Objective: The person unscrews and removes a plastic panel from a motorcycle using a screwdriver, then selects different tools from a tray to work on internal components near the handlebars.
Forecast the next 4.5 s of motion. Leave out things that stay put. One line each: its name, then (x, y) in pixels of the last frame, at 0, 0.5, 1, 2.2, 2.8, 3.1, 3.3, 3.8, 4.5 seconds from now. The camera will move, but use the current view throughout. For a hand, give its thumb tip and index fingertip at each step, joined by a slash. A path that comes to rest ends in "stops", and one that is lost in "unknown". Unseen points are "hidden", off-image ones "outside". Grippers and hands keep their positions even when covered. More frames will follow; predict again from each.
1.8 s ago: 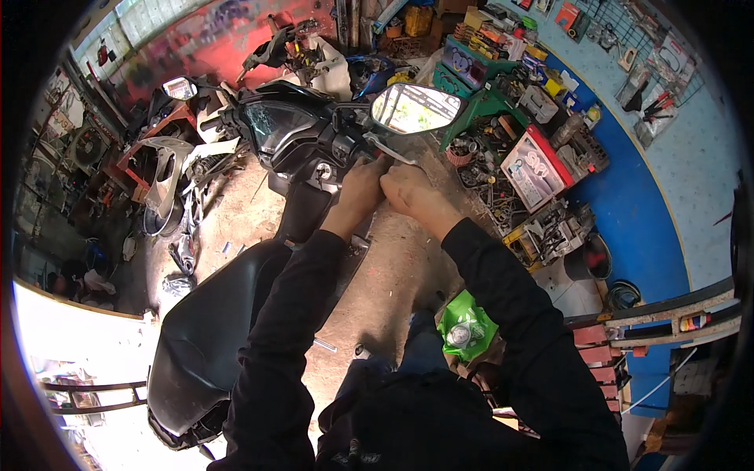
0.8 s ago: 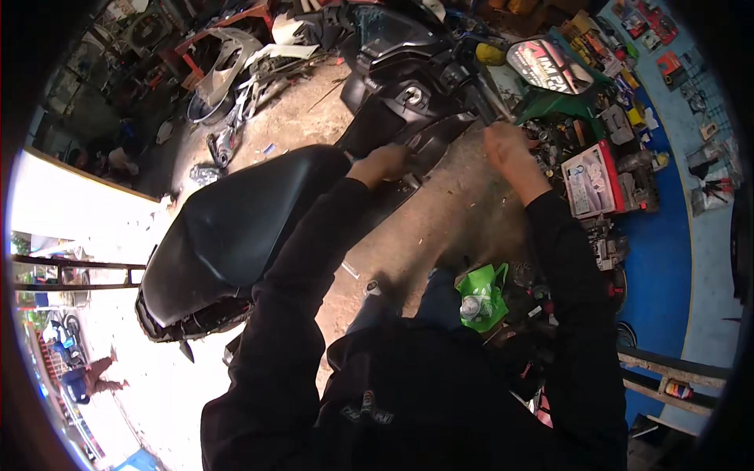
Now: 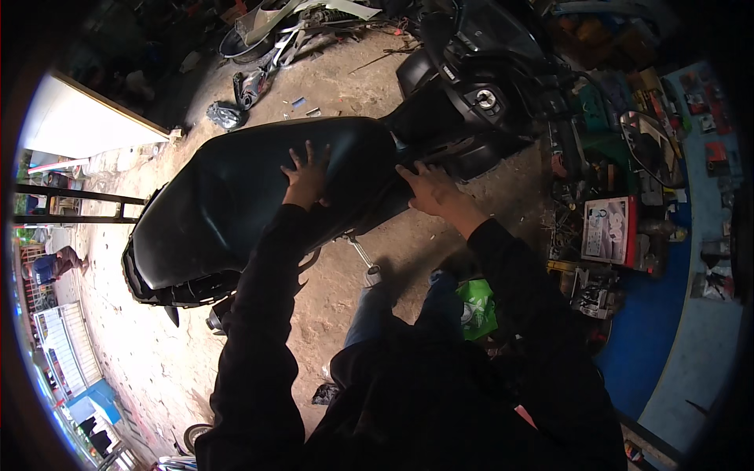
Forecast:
black plastic cover panel: (424, 115) (424, 115) (424, 115) (436, 142) (451, 147) (425, 125) (396, 123) (394, 123) (419, 115)
left hand: (325, 205)/(327, 146) (332, 213)/(332, 150) (339, 205)/(332, 147) (381, 140)/(372, 120) (379, 138)/(368, 120) (380, 137)/(368, 118) (380, 133)/(367, 117) (378, 137)/(369, 120) (378, 137)/(375, 119)
right hand: (413, 203)/(400, 166) (366, 178)/(345, 146) (363, 176)/(346, 146) (460, 139)/(465, 138) (477, 150)/(480, 148) (435, 145)/(441, 140) (408, 147)/(410, 141) (403, 150)/(402, 143) (439, 113)/(446, 108)

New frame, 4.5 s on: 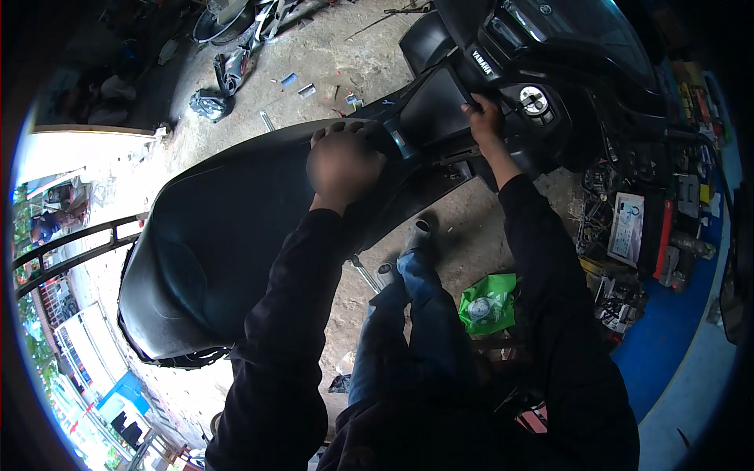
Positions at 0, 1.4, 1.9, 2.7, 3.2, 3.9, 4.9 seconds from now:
black plastic cover panel: (435, 106) (426, 107) (440, 113) (446, 108) (445, 108) (451, 107) (445, 111)
right hand: (462, 104)/(470, 95) (436, 95)/(435, 75) (471, 117)/(485, 97) (421, 138)/(421, 99) (426, 143)/(425, 108) (423, 142)/(414, 123) (433, 135)/(427, 110)

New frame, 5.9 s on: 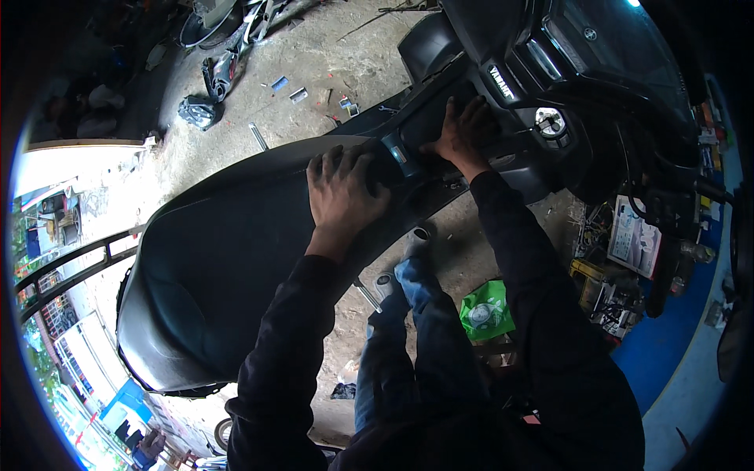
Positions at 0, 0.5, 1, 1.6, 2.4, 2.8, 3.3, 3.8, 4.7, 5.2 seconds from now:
left hand: (376, 184)/(370, 156) (376, 184)/(368, 156) (376, 184)/(370, 155) (376, 184)/(370, 155) (426, 161)/(421, 139) (421, 154)/(418, 140) (418, 147)/(417, 140) (419, 145)/(417, 143) (435, 184)/(425, 150) (438, 201)/(434, 161)
right hand: (426, 144)/(454, 96) (419, 141)/(452, 95) (423, 143)/(457, 96) (421, 142)/(455, 95) (442, 136)/(462, 95) (446, 135)/(463, 98) (466, 120)/(480, 99) (462, 111)/(466, 99) (487, 191)/(490, 167) (501, 231)/(504, 206)

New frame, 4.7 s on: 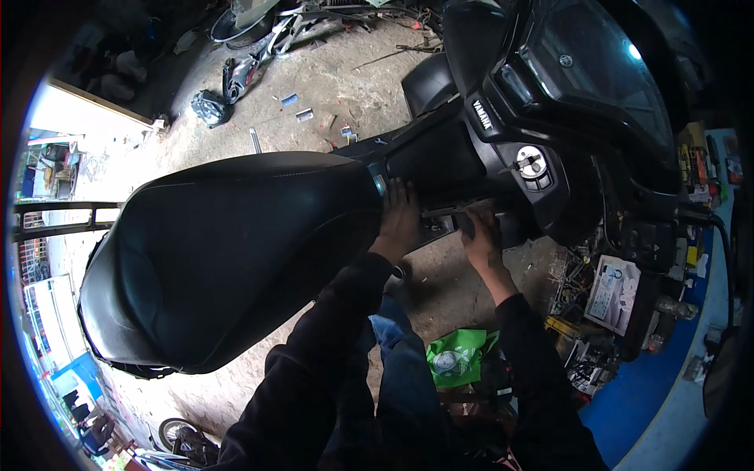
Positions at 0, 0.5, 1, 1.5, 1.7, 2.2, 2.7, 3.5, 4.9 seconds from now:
silver folding footpeg: (331, 322) (331, 322) (331, 322) (331, 322) (331, 322) (331, 322) (333, 318) (338, 307) (258, 353)
left hand: (413, 219)/(409, 183) (413, 236)/(415, 196) (364, 254)/(361, 217) (273, 298)/(260, 248) (274, 305)/(258, 253) (266, 314)/(256, 261) (252, 308)/(259, 274) (262, 316)/(261, 293) (247, 326)/(247, 294)
right hand: (465, 232)/(471, 209) (473, 274)/(479, 249) (502, 272)/(516, 232) (604, 280)/(618, 236) (602, 277)/(614, 231) (426, 305)/(431, 266) (342, 308)/(347, 302) (348, 296)/(350, 292) (254, 325)/(271, 297)

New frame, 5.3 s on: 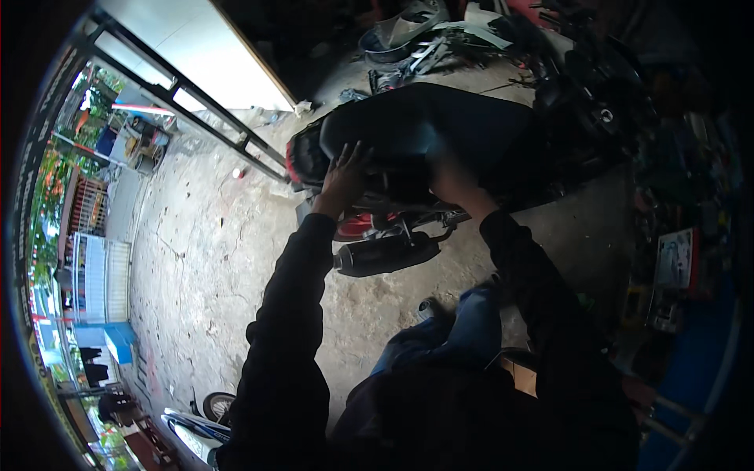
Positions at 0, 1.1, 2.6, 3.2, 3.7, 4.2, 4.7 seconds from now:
silver folding footpeg: hidden hidden (454, 111) (454, 111) (454, 111) (449, 130) (451, 120)
left hand: (367, 184)/(371, 148) (285, 182)/(296, 156) (328, 137)/(343, 137) (362, 99)/(377, 101) (436, 115)/(446, 115) (473, 131)/(468, 143) (473, 112)/(468, 133)
right hand: (431, 187)/(433, 148) (400, 172)/(404, 133) (356, 176)/(380, 160) (413, 118)/(442, 112) (467, 110)/(479, 114) (463, 104)/(474, 108) (464, 105)/(475, 109)

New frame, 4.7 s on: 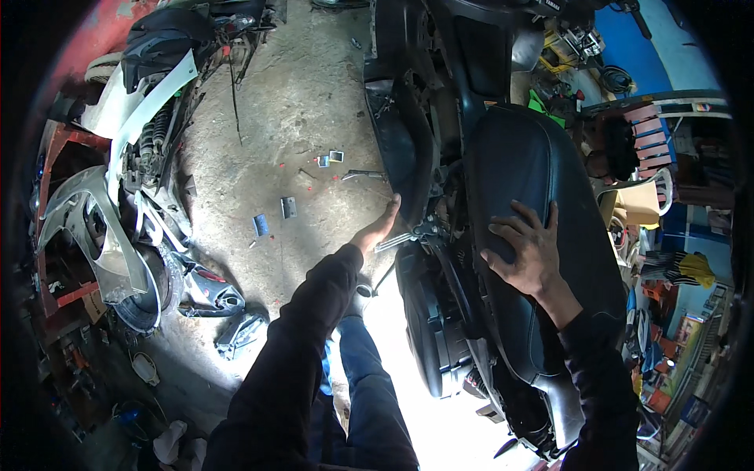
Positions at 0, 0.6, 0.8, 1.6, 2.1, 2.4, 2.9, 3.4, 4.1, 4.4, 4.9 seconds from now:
silver folding footpeg: (394, 241) (397, 240) (391, 235) (424, 266) (421, 255) stops
left hand: (383, 194)/(391, 205) (403, 211)/(398, 217) (379, 192)/(379, 191) (422, 215)/(393, 214) (379, 279)/(363, 266) (345, 248)/(335, 233) (360, 128)/(363, 120) (373, 99)/(375, 87) (372, 101)/(368, 90) (384, 99)/(389, 90) (392, 111)/(400, 96)
right hand: (490, 255)/(498, 233) (486, 249)/(498, 226) (486, 250)/(498, 227) (488, 243)/(500, 221) (486, 233)/(486, 211) (408, 201)/(411, 182) (378, 127)/(392, 111) (381, 102)/(387, 92) (389, 104)/(394, 96) (390, 114)/(393, 104) (398, 118)/(405, 108)

